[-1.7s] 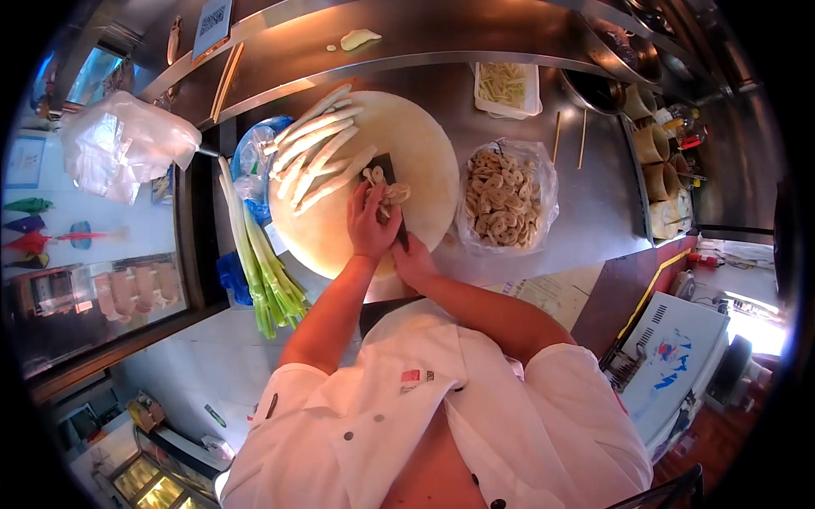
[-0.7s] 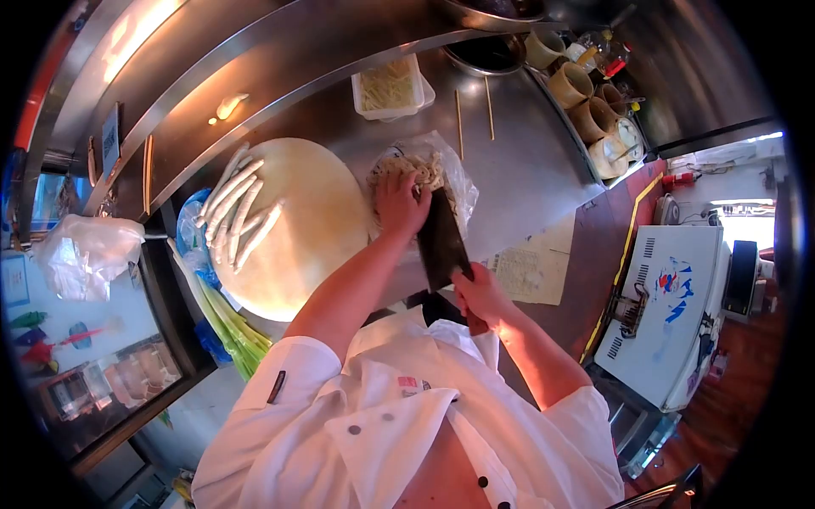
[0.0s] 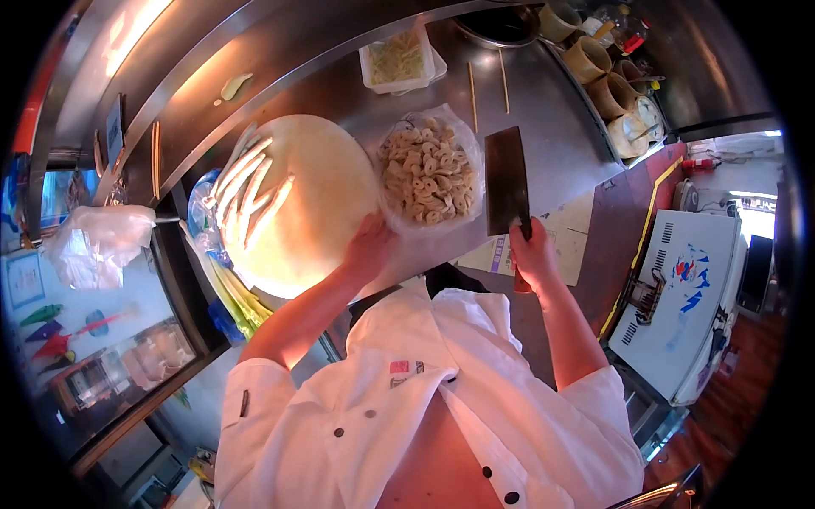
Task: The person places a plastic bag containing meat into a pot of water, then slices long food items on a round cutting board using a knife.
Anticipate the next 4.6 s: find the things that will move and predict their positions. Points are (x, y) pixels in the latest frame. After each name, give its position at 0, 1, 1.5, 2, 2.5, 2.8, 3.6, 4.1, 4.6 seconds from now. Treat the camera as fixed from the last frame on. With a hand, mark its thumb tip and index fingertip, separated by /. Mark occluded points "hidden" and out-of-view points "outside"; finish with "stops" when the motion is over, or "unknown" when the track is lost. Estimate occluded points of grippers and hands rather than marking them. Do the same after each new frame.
steel cleaver: (508, 191) (470, 185) (362, 217) (355, 219) (307, 241) (311, 238) (300, 238) (306, 244) (294, 243)
long pale food roll: (270, 213) (270, 208) (274, 234) (292, 255) (291, 259) stops
left hand: (388, 243)/(389, 234) (313, 206)/(301, 196) (277, 233)/(274, 226) (304, 250)/(295, 241) (308, 248)/(303, 239) (309, 247)/(304, 238) (307, 250)/(305, 240) (304, 252)/(303, 243) (304, 256)/(302, 244)
right hand: (512, 226)/(516, 235) (481, 227)/(485, 234) (392, 252)/(407, 252) (388, 246)/(398, 238) (352, 249)/(358, 243) (362, 248)/(362, 241) (352, 251)/(348, 243) (360, 256)/(355, 248) (348, 253)/(343, 246)

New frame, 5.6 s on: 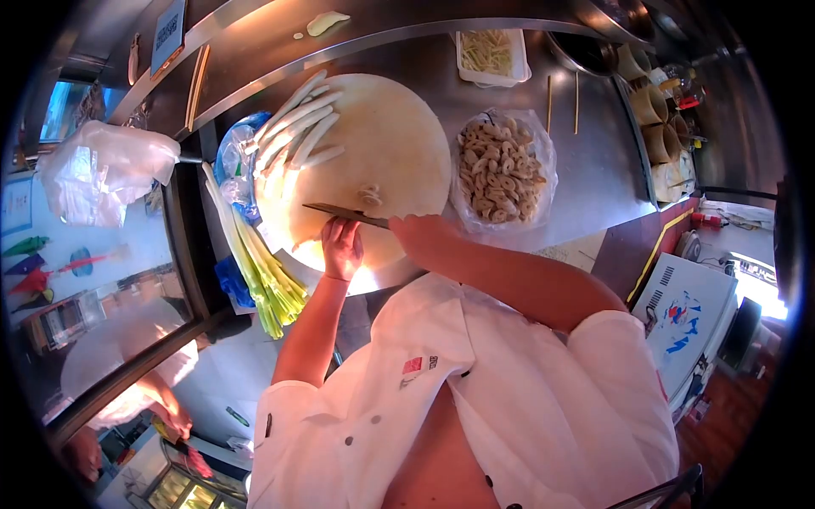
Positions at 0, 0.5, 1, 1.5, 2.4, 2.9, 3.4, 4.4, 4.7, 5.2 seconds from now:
steel cleaver: (353, 215) (362, 226) (347, 213) (338, 214) (350, 226) (337, 216) (337, 226) (334, 227) (328, 230) (334, 237)
long pale food roll: (325, 235) (322, 238) (321, 239) (319, 240) (316, 241) (313, 239) (313, 241) stops
left hand: (354, 230)/(359, 218) (351, 232)/(355, 220) (349, 235)/(352, 222) (346, 234)/(352, 221) (343, 238)/(346, 224) (339, 239)/(344, 225) (337, 240)/(342, 226) (329, 242)/(335, 228) (329, 241)/(332, 230) (325, 242)/(327, 231)
right hand: (410, 241)/(403, 229) (424, 252)/(420, 240) (409, 236)/(403, 224) (393, 237)/(390, 229) (412, 248)/(406, 237) (394, 238)/(391, 230) (390, 250)/(388, 241) (393, 251)/(391, 245) (379, 255)/(377, 248) (395, 262)/(389, 252)

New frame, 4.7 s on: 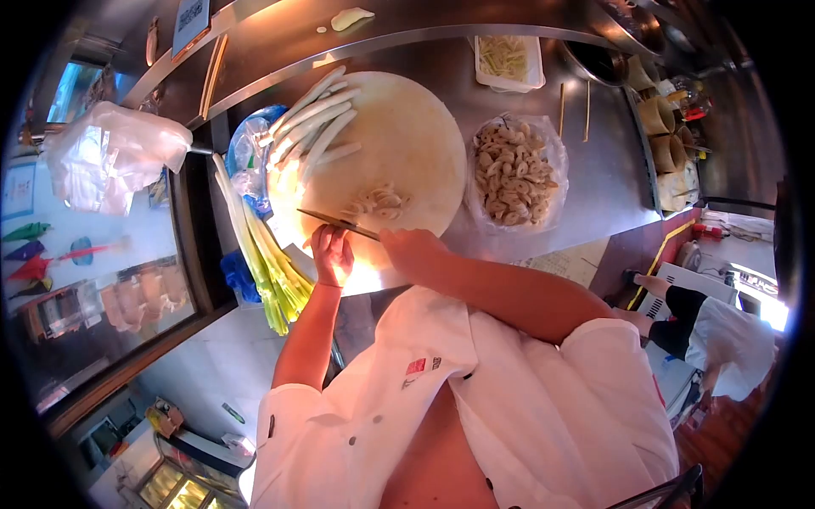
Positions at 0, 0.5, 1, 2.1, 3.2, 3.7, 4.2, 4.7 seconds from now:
steel cleaver: (344, 225) (352, 232) (343, 228) (384, 197) (372, 232) (360, 223) (349, 226) (347, 231)
long pale food roll: (325, 238) (323, 240) (320, 240) (355, 231) (352, 240) (349, 236) stops
small heap of beige slices: (379, 202) (379, 202) (379, 202) (390, 181) stops
left hand: (342, 238)/(347, 226) (338, 238)/(342, 226) (337, 241)/(341, 231) (364, 236)/(361, 225) (359, 238)/(363, 228) (358, 242)/(365, 228) stops
right hand: (395, 252)/(393, 245) (412, 259)/(407, 249) (399, 250)/(398, 243) (438, 223)/(439, 217) (438, 253)/(431, 244) (418, 240)/(414, 234) (407, 244)/(404, 238) (401, 249)/(397, 243)

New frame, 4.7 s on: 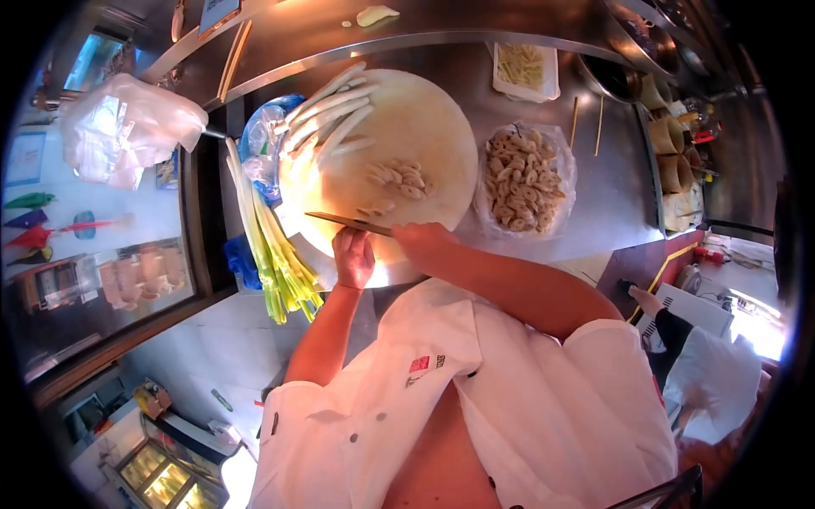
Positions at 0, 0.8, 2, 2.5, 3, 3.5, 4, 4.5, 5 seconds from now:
steel cleaver: (355, 224) (354, 222) (365, 241) (360, 224) (357, 232) (367, 234) (361, 234) (347, 230) (395, 213)
left hand: (363, 238)/(369, 227) (368, 242)/(365, 228) (364, 246)/(360, 232) (364, 249)/(361, 235) (359, 251)/(355, 235) (356, 248)/(356, 234) (354, 251)/(353, 237) (348, 249)/(349, 240) (317, 230)/(301, 224)
right hand: (408, 245)/(404, 240) (400, 238)/(405, 234) (411, 257)/(422, 249) (402, 241)/(409, 232) (400, 251)/(406, 243) (418, 249)/(424, 241) (410, 246)/(416, 243) (394, 243)/(399, 239) (443, 239)/(439, 212)

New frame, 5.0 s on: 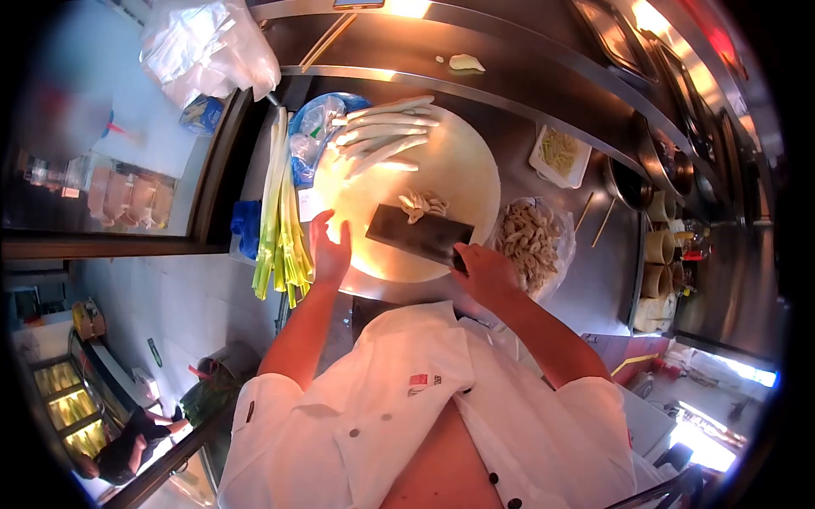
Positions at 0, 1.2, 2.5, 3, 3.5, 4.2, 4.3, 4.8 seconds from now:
steel cleaver: (422, 235) (475, 237) (569, 321) (508, 267) (480, 255) (481, 241) (478, 241) (446, 238)
small heap of beige slices: (424, 206) (440, 224) (525, 237) hidden hidden hidden hidden hidden
long pale food roll: (383, 153) (383, 153) (383, 153) (383, 149) (381, 179) (391, 232) (385, 236) (382, 237)
left hand: (342, 224)/(329, 213) (444, 242)/(442, 201) (539, 262)/(547, 236) (398, 169)/(397, 148) (399, 186)/(408, 173) (415, 241)/(423, 227) (408, 244)/(418, 234) (416, 247)/(421, 240)
right hand: (454, 271)/(459, 248) (476, 267)/(475, 278) (552, 347)/(547, 354) (510, 309)/(512, 317) (486, 292)/(493, 298) (495, 278)/(502, 272) (496, 280)/(501, 269) (481, 277)/(483, 267)

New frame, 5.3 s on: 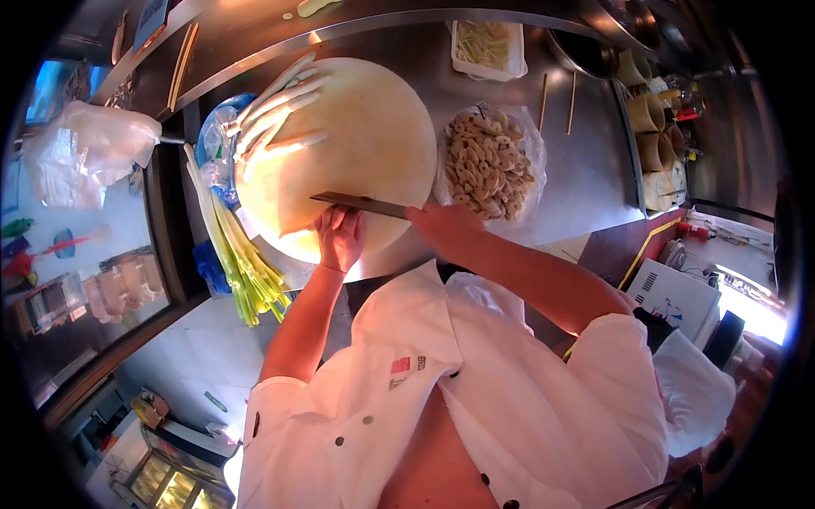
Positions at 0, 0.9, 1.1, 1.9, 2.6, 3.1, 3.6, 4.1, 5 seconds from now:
steel cleaver: (365, 205) (352, 201) (377, 216) (371, 218) (352, 215) (358, 223) (347, 220) (332, 214) (342, 232)
long pale food roll: (325, 224) (323, 224) (322, 227) (319, 230) (317, 230) (315, 233) (313, 232) (311, 235) (306, 238)
left hand: (360, 216)/(360, 210) (357, 222)/(360, 210) (354, 222)/(356, 211) (351, 224)/(354, 212) (351, 227)/(353, 214) (344, 229)/(349, 217) (341, 231)/(347, 220) (341, 229)/(346, 218) (335, 234)/(337, 223)
right hand: (425, 230)/(419, 217) (412, 226)/(407, 214) (440, 244)/(434, 233) (436, 250)/(427, 236) (412, 244)/(407, 234) (421, 255)/(412, 242) (412, 250)/(404, 238) (393, 241)/(385, 228) (405, 263)/(397, 248)

